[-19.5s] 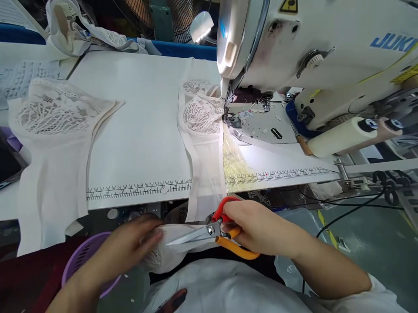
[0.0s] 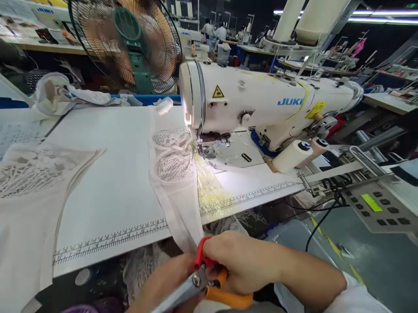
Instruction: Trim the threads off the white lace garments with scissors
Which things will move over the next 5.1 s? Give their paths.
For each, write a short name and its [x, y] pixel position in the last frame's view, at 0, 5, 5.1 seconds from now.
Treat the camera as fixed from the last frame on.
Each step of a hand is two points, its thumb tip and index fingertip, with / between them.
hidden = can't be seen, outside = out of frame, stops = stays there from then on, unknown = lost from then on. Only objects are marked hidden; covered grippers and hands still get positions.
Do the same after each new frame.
scissors with red and orange handles: [201, 280] [239, 296] [242, 289]
white lace bra piece: hidden [195, 309] outside
left hand: [196, 301]/[207, 283] [169, 305]/outside [172, 301]/outside
right hand: [215, 292]/[215, 275] [232, 302]/[240, 301] unknown

